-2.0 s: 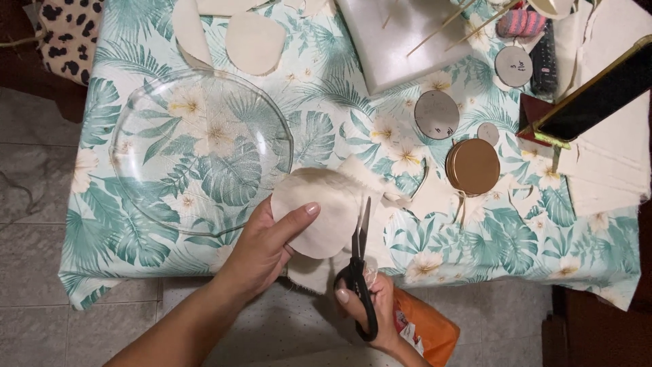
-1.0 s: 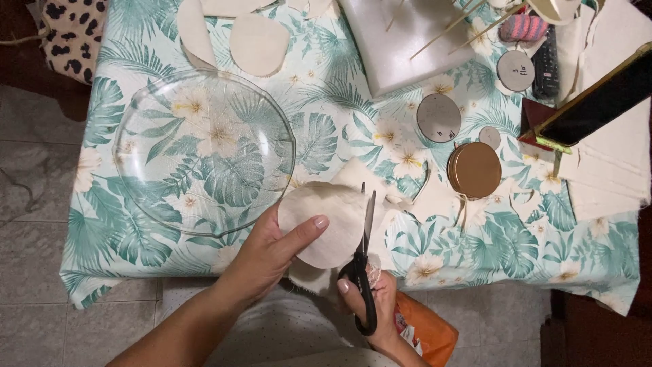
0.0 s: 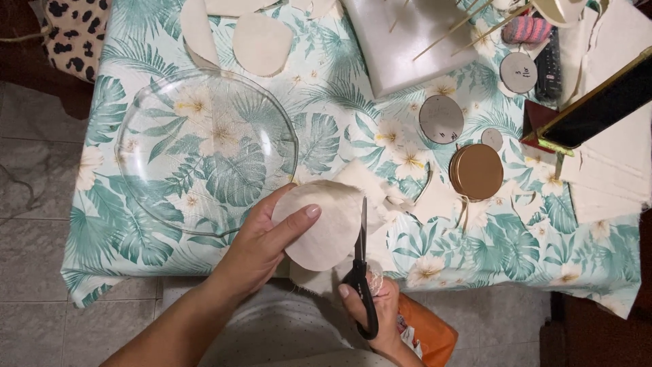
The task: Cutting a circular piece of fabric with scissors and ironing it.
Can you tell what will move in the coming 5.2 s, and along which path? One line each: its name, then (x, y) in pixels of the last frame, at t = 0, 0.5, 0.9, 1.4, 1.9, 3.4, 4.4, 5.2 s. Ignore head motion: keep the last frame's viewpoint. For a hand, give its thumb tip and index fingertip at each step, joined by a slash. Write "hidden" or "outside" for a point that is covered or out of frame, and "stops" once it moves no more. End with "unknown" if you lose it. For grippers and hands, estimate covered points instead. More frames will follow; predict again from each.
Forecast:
left hand: (315, 209)/(327, 194) (318, 226)/(316, 204) (321, 219)/(330, 199) (327, 221)/(339, 204) (327, 221)/(340, 202) (333, 230)/(332, 204) (337, 235)/(339, 209) (340, 239)/(347, 225)
right hand: (340, 285)/(358, 309) (338, 283)/(347, 310) (338, 286)/(344, 307) (340, 285)/(345, 304) (339, 282)/(349, 312) (331, 283)/(339, 297) (336, 281)/(342, 307) (339, 283)/(344, 304)

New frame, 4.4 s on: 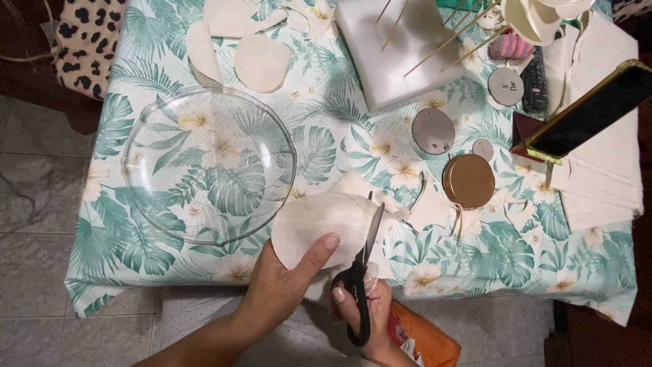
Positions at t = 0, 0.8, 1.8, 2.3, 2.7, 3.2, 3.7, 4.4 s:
left hand: (332, 239)/(334, 215) (335, 243)/(342, 230) (335, 239)/(342, 220) (339, 245)/(344, 233) (336, 242)/(341, 226) (339, 246)/(344, 229) (340, 247)/(347, 234) (334, 241)/(337, 216)
right hand: (332, 285)/(338, 311) (335, 287)/(341, 309) (337, 290)/(349, 318) stops

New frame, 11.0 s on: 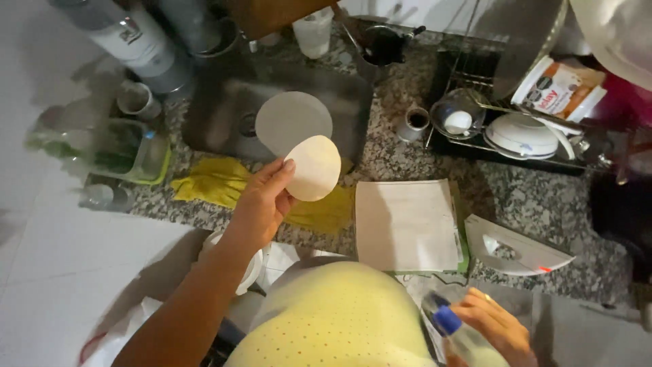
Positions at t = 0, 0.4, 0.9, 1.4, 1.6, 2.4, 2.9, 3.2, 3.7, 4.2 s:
cream fabric circle: (312, 168) (341, 184) (396, 232) (387, 229) stops
blue spray bottle: (456, 332) (524, 345) (632, 293) (584, 262) stops
white clothes iron: (512, 251) (512, 251) (512, 251) (512, 251) (512, 251) (386, 222) (383, 217) (393, 222) (402, 218) (402, 218)
left hand: (293, 165)/(301, 151) (329, 167)/(343, 164) (392, 218)/(397, 210) (361, 232)/(366, 216) (361, 236)/(365, 222) (355, 239)/(351, 232) (354, 238)/(349, 233) (353, 233)/(353, 229) (355, 243)/(363, 239) (356, 239)/(363, 239)
right hand: (447, 320)/(447, 320) (558, 360)/(563, 358) outside (557, 310)/(564, 299) (473, 261)/(510, 261) (385, 222)/(401, 229) (381, 216)/(401, 221) (390, 219)/(410, 225) (402, 215)/(418, 228) (401, 217)/(419, 230)

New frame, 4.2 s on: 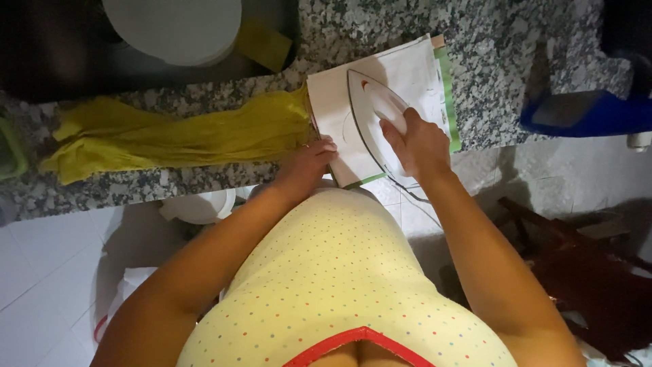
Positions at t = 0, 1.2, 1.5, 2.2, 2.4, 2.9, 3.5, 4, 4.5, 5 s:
cream fabric circle: (354, 131) (354, 131) (354, 131) (354, 131) (354, 131) (354, 131) (358, 127) (372, 154) (470, 209) (549, 307)
white clothes iron: (381, 122) (372, 139) (393, 126) (377, 120) (399, 119) (438, 155) (550, 127) (518, 95) hidden hidden
left hand: (329, 160)/(337, 157) (331, 167)/(337, 159) (329, 168)/(335, 160) (329, 166)/(336, 161) (331, 164)/(336, 163) (353, 136)/(347, 117) (371, 135)/(355, 118) (384, 176)/(387, 170) (465, 199)/(468, 190) (593, 342)/(584, 332)
right hand: (381, 122)/(404, 129) (371, 144)/(389, 137) (389, 123)/(414, 123) (376, 126)/(398, 120) (401, 124)/(421, 123) (440, 160)/(452, 165) (505, 141)/(532, 132) (477, 120)/(498, 106) (627, 276)/(584, 238) outside/(613, 358)

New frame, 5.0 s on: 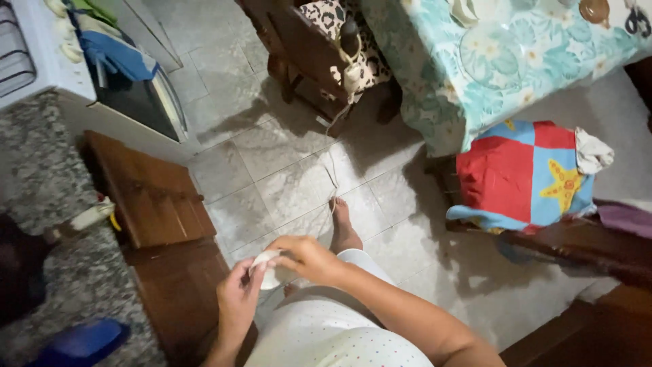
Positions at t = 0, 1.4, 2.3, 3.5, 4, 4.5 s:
cream fabric circle: (268, 269) (380, 120) (373, 115) (338, 126) (338, 128) (316, 133)
left hand: (263, 265)/(262, 263) (383, 87)/(378, 88) (371, 80)/(365, 84) (321, 90)/(326, 96) (313, 70)/(328, 95) (307, 116)/(309, 120)
right hand: (273, 259)/(265, 254) (402, 88)/(404, 95) (384, 81)/(383, 87) (368, 82)/(373, 96) (357, 86)/(360, 100) (328, 92)/(331, 102)

